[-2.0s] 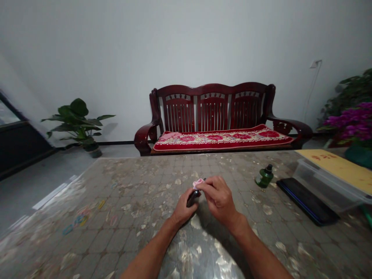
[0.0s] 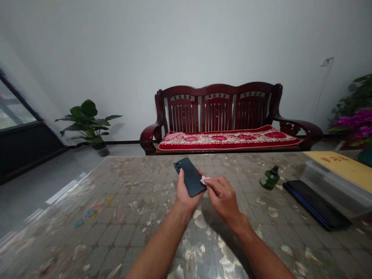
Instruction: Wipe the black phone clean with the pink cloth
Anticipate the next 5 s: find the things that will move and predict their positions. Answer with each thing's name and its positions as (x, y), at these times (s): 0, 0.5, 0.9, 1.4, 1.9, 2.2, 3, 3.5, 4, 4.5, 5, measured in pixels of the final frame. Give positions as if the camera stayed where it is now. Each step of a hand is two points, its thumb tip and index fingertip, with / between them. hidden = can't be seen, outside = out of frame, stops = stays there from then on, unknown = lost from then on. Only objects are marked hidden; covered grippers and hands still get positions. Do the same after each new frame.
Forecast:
black phone: (190, 177) (194, 182) (194, 182) (202, 184) (209, 191) (211, 193) (209, 194) (205, 197) (205, 196) (203, 197) (204, 194)
small pink cloth: (205, 180) (200, 184) (200, 186) (227, 185) (230, 181) (225, 182) (218, 181) (217, 188) (215, 188) (207, 192) (201, 196)
left hand: (184, 169)/(197, 169) (188, 176)/(197, 173) (189, 174)/(198, 174) (207, 196)/(204, 193) (207, 201)/(208, 198) (206, 202)/(207, 200) (204, 199)/(206, 190) (201, 215)/(199, 197) (198, 212)/(198, 197) stops
right hand: (210, 184)/(203, 182) (206, 190)/(197, 187) (206, 193)/(197, 190) (225, 179)/(224, 177) (230, 176)/(230, 174) (225, 177)/(223, 175) (217, 180)/(216, 180) (221, 190)/(216, 190) (218, 190)/(214, 191) (210, 193)/(206, 195) (206, 197)/(201, 198)

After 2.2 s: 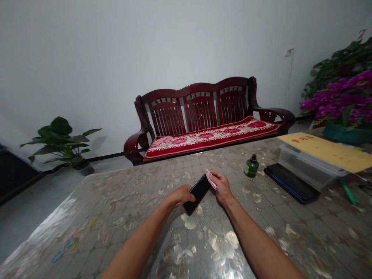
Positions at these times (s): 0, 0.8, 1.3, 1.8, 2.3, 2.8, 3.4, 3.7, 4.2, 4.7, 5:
black phone: (198, 193) (197, 194) (193, 198) (193, 197) (192, 198) (192, 195) (190, 199) (195, 192) (193, 196) stops
small pink cloth: (210, 179) (204, 179) (205, 186) (202, 186) (195, 192) (189, 197) (190, 192) (183, 203) (204, 184) (195, 196) (202, 188)
left hand: (194, 203)/(196, 200) (193, 200)/(193, 191) (191, 217)/(187, 199) (188, 214)/(187, 199) (189, 213)/(188, 200) (189, 214)/(186, 202) (190, 214)/(182, 194) (189, 213)/(182, 193) (189, 214)/(183, 195) (189, 213)/(186, 198) (189, 213)/(188, 200)
right hand: (209, 175)/(208, 172) (202, 179)/(202, 178) (208, 187)/(204, 188) (206, 188)/(202, 190) (198, 193)/(195, 195) (195, 197)/(190, 200) (195, 192)/(190, 195) (189, 203)/(183, 207) (208, 185)/(204, 187) (200, 195)/(195, 198) (204, 190)/(200, 192)

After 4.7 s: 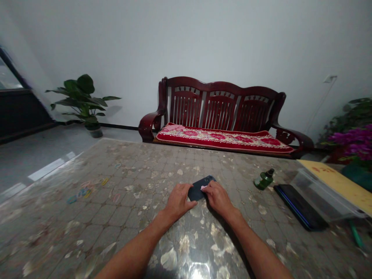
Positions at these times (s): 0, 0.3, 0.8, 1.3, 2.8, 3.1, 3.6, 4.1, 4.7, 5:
black phone: (200, 188) (201, 188) (202, 184) (202, 183) (202, 191) (200, 192) (205, 195) (205, 195) (203, 195) (194, 195)
small pink cloth: (203, 188) (211, 184) (210, 181) (209, 180) (212, 186) (203, 193) (217, 184) (216, 185) (207, 186) (195, 190)
left hand: (194, 202)/(194, 188) (195, 202)/(196, 190) (192, 192)/(195, 187) (192, 191)/(194, 187) (191, 202)/(195, 191) (190, 203)/(194, 192) stops
right hand: (208, 189)/(202, 190) (213, 186)/(208, 186) (211, 186)/(205, 183) (211, 184)/(205, 181) (216, 188)/(211, 188) (209, 194)/(203, 197) (221, 185)/(216, 188) (219, 185)/(214, 189) (210, 186)/(206, 190) (198, 190)/(195, 193)

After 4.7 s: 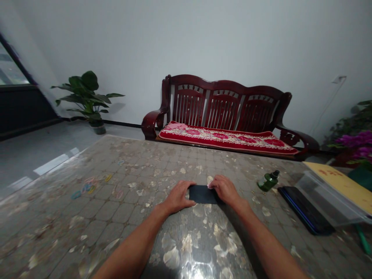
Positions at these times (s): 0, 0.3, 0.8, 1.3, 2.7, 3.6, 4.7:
black phone: (206, 195) (196, 195) (196, 194) (198, 193) (204, 194) (203, 193) (200, 184)
small pink cloth: (210, 185) (197, 189) (199, 190) (201, 191) (212, 196) (215, 195) (211, 186)
right hand: (213, 186)/(209, 189) (201, 189)/(197, 193) (203, 190)/(198, 193) (205, 194)/(200, 195) (219, 200)/(212, 200) (222, 199)/(216, 198) (212, 185)/(208, 185)

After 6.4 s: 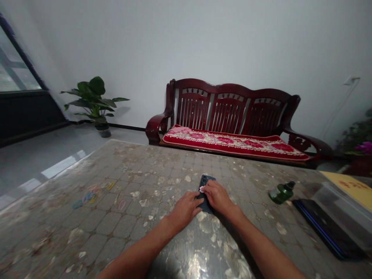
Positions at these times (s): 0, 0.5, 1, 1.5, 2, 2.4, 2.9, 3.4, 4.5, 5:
small pink cloth: (202, 189) (202, 182) (201, 179) (201, 178) (202, 178) (210, 177) (209, 179) (205, 184) (203, 194) (202, 196)
left hand: (200, 210)/(204, 202) (201, 209)/(205, 202) (201, 208)/(205, 202) (200, 210)/(204, 202) (200, 210)/(204, 201) (200, 209)/(204, 202) (199, 209)/(204, 201) (199, 210)/(202, 203) (199, 208)/(200, 209) (199, 208)/(199, 210)
right hand: (206, 190)/(201, 191) (204, 185)/(200, 186) (204, 179)/(201, 181) (205, 180)/(202, 182) (206, 179)/(203, 180) (213, 177)/(210, 179) (212, 181)/(208, 182) (208, 187)/(203, 188) (208, 195)/(201, 197) (207, 198)/(200, 199)

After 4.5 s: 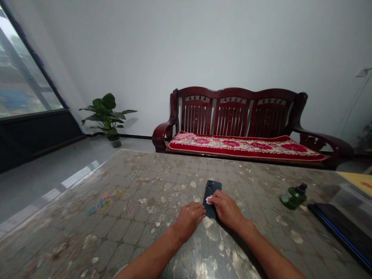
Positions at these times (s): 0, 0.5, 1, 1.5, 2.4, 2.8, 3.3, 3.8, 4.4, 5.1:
small pink cloth: (209, 199) (208, 202) (208, 205) (221, 197) (233, 194) (230, 189) (229, 193) (216, 194) (209, 193) (214, 188)
left hand: (205, 214)/(206, 215) (205, 214)/(205, 216) (206, 215)/(205, 218) (202, 206)/(209, 204) (201, 201)/(205, 186) (195, 204)/(202, 189) (197, 207)/(200, 189) (196, 207)/(199, 188) (197, 208)/(198, 186) (197, 208)/(198, 185)
right hand: (213, 200)/(207, 203) (213, 203)/(206, 205) (215, 208)/(207, 210) (222, 197)/(219, 198) (231, 188)/(229, 185) (229, 187)/(227, 186) (230, 195)/(226, 196) (219, 195)/(215, 196) (214, 196)/(207, 194) (218, 190)/(213, 190)

